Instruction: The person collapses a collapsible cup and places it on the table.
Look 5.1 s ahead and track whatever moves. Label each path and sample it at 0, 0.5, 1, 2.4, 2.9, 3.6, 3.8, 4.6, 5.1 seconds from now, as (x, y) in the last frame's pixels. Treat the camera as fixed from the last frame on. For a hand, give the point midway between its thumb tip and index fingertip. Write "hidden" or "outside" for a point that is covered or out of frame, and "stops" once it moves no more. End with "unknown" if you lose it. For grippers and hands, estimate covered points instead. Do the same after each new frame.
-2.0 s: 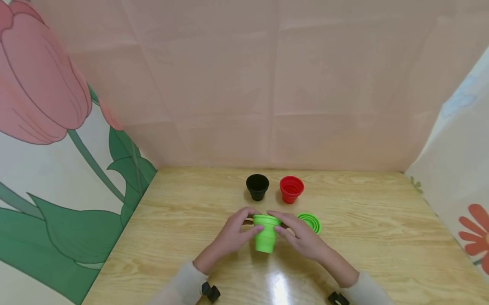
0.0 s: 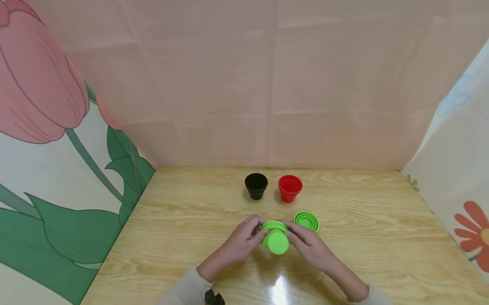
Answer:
left hand: (277, 230) (277, 228) (277, 226) (278, 224) (280, 225) (279, 227) (278, 226) (278, 230) (274, 221)

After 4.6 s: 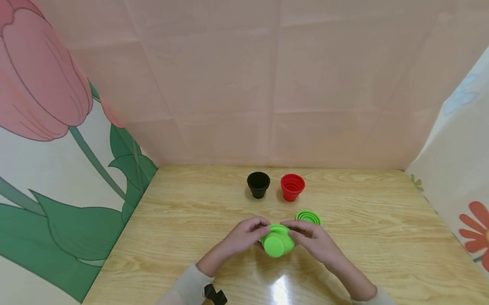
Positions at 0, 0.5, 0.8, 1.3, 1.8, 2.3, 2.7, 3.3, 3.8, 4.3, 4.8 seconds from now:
green collapsible cup: (277, 241) (275, 229) (276, 229) (279, 239) (281, 241) (281, 244) (281, 244) (280, 242) (280, 240) (280, 242) (280, 248)
left hand: (280, 229) (276, 220) (277, 220) (286, 228) (285, 230) (285, 233) (285, 234) (283, 232) (284, 230) (285, 236) (285, 240)
right hand: (294, 229) (297, 223) (296, 223) (294, 225) (292, 226) (292, 229) (292, 229) (293, 227) (296, 227) (293, 233) (294, 239)

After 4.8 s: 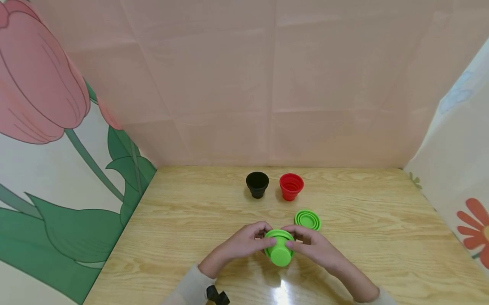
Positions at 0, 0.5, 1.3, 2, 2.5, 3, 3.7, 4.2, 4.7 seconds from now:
green collapsible cup: (280, 247) (279, 247) (281, 240) (280, 240) (278, 238) (278, 234) (279, 232) (279, 227) (280, 225)
left hand: (285, 240) (285, 241) (284, 234) (284, 232) (283, 231) (283, 226) (282, 222) stops
right hand: (293, 239) (291, 240) (292, 229) (290, 232) (292, 228) (296, 227) (295, 223) stops

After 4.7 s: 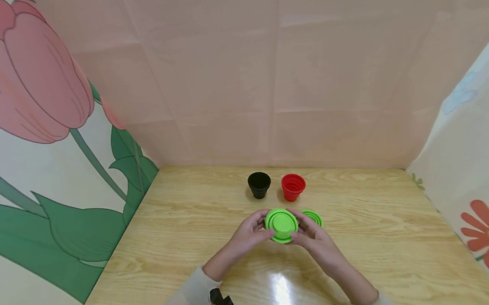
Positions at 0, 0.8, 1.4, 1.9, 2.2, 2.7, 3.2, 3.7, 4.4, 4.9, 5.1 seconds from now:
left hand: (284, 221) (284, 221) (285, 220) (285, 224) (284, 224) (280, 224) (277, 230) (275, 230) (275, 234) (276, 238) (278, 239)

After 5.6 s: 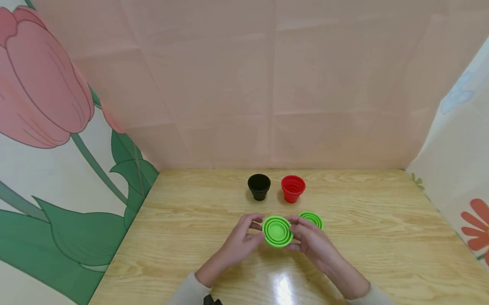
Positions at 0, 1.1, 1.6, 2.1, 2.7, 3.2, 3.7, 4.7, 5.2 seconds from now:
green collapsible cup: (277, 231) (269, 228) stops
left hand: (274, 225) (270, 225) (270, 224) (268, 224) (266, 224) (260, 220) (257, 204) (260, 190) (262, 188)
right hand: (293, 224) (287, 221) (286, 221) (286, 221) (286, 221) (290, 216) (289, 203) (270, 191) (269, 187)

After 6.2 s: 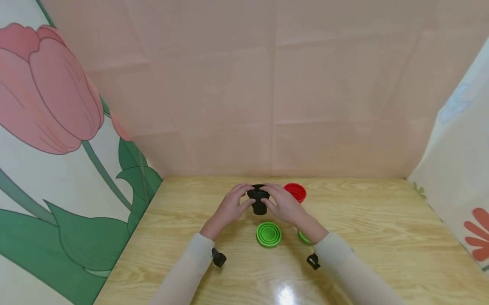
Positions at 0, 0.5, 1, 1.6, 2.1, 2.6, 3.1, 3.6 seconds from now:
black collapsible cup: (259, 199) (265, 212) (272, 223) (279, 229) (279, 230) (280, 225) (279, 224) (282, 222)
left hand: (264, 194) (269, 206) (275, 213) (281, 216) (281, 218) (282, 219) (280, 215) (282, 218)
right hand: (270, 195) (277, 207) (287, 213) (293, 217) (293, 219) (293, 218) (296, 218) (300, 216)

